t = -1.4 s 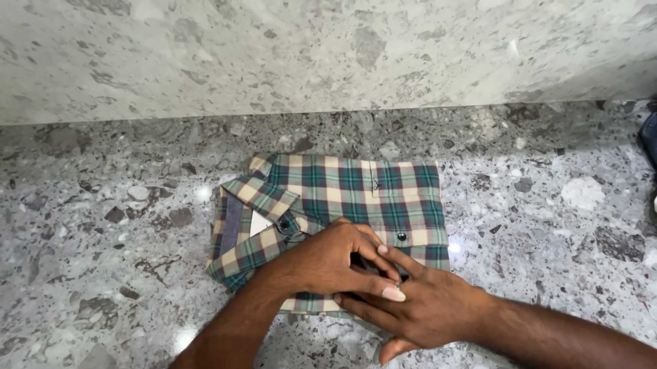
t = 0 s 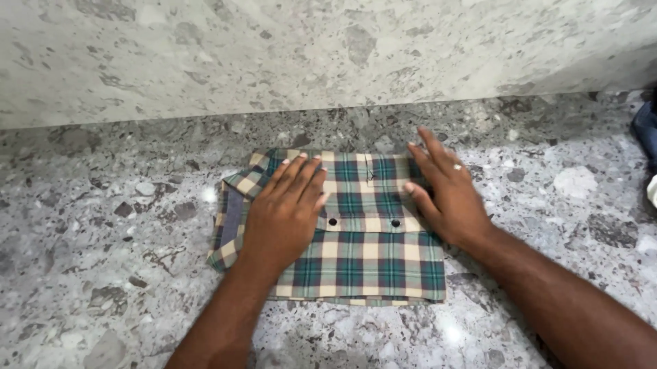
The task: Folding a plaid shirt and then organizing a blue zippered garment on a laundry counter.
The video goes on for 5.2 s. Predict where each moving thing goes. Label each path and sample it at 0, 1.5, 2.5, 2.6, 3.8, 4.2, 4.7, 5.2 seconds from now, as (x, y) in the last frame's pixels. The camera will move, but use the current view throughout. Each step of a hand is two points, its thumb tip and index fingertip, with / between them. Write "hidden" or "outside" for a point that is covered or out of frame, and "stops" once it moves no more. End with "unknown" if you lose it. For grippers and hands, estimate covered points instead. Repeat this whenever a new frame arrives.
left hand: (328, 200)/(316, 171) (330, 219)/(317, 187) (330, 217)/(318, 185) (330, 217)/(319, 185) (332, 218)/(319, 183) (340, 282)/(339, 195) (275, 238)/(231, 148) (257, 294)/(246, 182)
right hand: (407, 188)/(422, 147) (379, 335)/(340, 258) (368, 321)/(340, 265) (375, 319)/(346, 260) (384, 277)/(364, 202) (378, 262)/(375, 190) (396, 210)/(390, 161) (396, 210)/(411, 168)

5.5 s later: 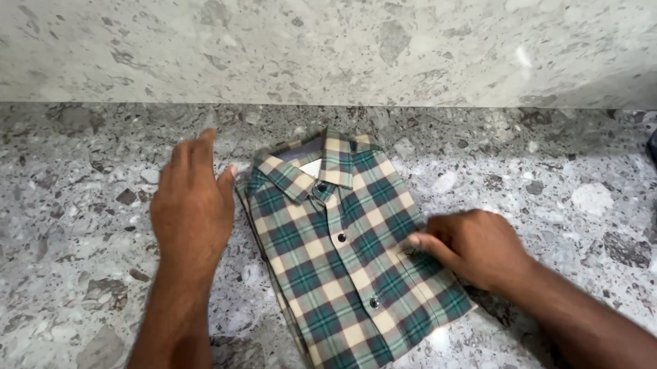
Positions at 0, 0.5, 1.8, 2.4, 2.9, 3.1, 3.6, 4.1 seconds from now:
green and cream plaid shirt: (349, 254) (372, 257) stops
left hand: (246, 184)/(212, 135) (322, 200)/(300, 159) (301, 172)/(295, 167) (300, 183)/(294, 163) (302, 181)/(285, 157) (316, 192)/(311, 167) (338, 216)/(349, 203) (323, 206)/(340, 180)
right hand: (412, 242)/(425, 241) (435, 190)/(437, 175) (429, 150)/(431, 149) (424, 151)/(427, 148) (415, 165)/(417, 165) (370, 232)/(370, 215) (372, 233)/(372, 214) (371, 236)/(365, 214)

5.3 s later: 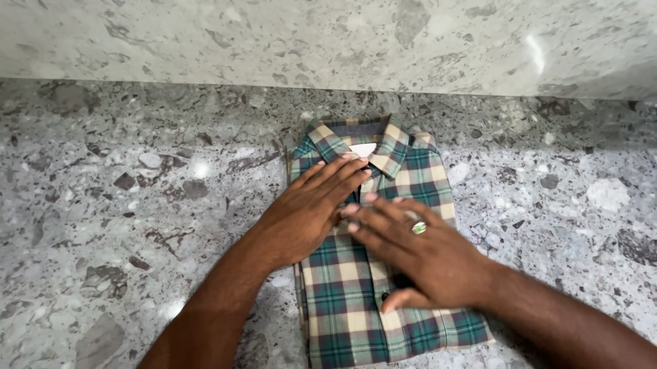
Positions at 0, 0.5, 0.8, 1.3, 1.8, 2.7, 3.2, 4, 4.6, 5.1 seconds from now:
left hand: (349, 210)/(364, 170) (347, 209)/(367, 174) (346, 208)/(369, 173) (372, 232)/(375, 204) (372, 241)/(374, 216) (371, 232)/(345, 162) (370, 235)/(346, 163) (367, 239)/(352, 169) (368, 238)/(348, 166) (367, 237)/(347, 167)
right hand: (384, 311)/(356, 225) outside/(330, 308) outside/(323, 355) (400, 224)/(401, 221) (411, 185)/(425, 153) (389, 237)/(386, 165) (391, 254)/(376, 209) (393, 261)/(378, 224) (388, 260)/(371, 204) (397, 299)/(368, 207)

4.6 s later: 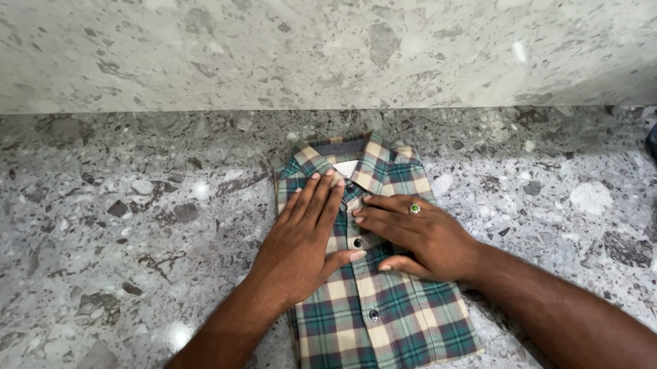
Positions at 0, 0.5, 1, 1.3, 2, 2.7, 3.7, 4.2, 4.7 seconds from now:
green and cream plaid shirt: (368, 257) (368, 257) (368, 257) (368, 257) (370, 253) (372, 255) (311, 263) outside outside
left hand: (358, 253)/(335, 183) (357, 252)/(334, 184) (356, 245)/(322, 177) (333, 208)/(300, 160) (300, 191)/(277, 195) (302, 202)/(276, 151) (272, 287)/(269, 204) outside outside
right hand: (378, 273)/(360, 218) (388, 313)/(357, 222) (387, 297)/(360, 219) (389, 215)/(399, 152) (390, 201)/(421, 142) (407, 207)/(423, 146) (360, 252)/(345, 184) (94, 354)/(104, 246) outside

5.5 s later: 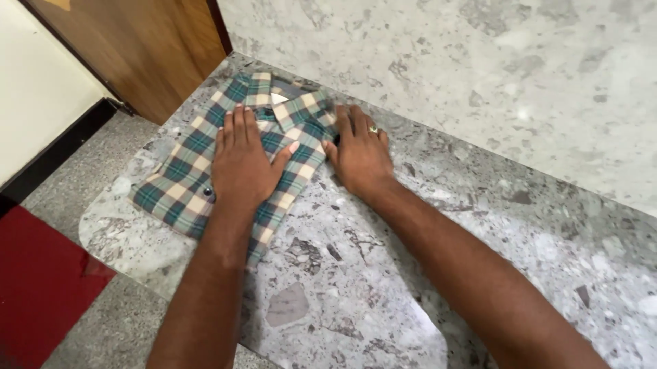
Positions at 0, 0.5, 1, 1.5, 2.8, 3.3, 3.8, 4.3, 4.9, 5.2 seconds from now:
left hand: (295, 145)/(245, 108) (358, 191)/(357, 153) (527, 224)/(532, 182) outside outside outside outside outside (630, 205)/(607, 147) (607, 206)/(637, 165)
right hand: (326, 145)/(342, 109) (360, 201)/(376, 157) (535, 267)/(540, 226) outside outside outside outside outside outside outside

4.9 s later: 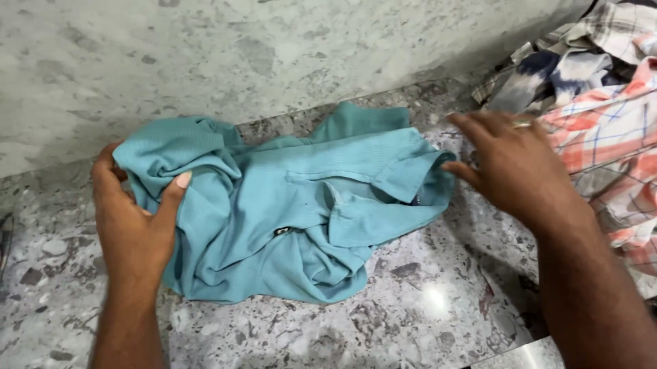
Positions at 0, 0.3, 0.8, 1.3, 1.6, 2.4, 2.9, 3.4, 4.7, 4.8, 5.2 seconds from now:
light blue zippered shirt: (282, 205) (255, 218) (257, 214) (264, 210) (234, 234) (246, 233) (246, 232) (238, 235) stops
left hand: (189, 179)/(121, 144) (172, 194)/(106, 166) (294, 244)/(291, 233) (274, 222)/(261, 190) (218, 206)/(196, 208) (272, 225)/(262, 204) (266, 218)/(262, 206) (261, 210)/(256, 195) (263, 213)/(259, 193) (263, 216)/(259, 194) (263, 230)/(263, 193)
right hand: (444, 176)/(451, 122) (453, 169)/(446, 122) (354, 205)/(355, 166) (326, 244)/(311, 211) (325, 234)/(291, 218) (291, 214)/(278, 193) (284, 221)/(291, 212) (280, 226)/(272, 212) stops

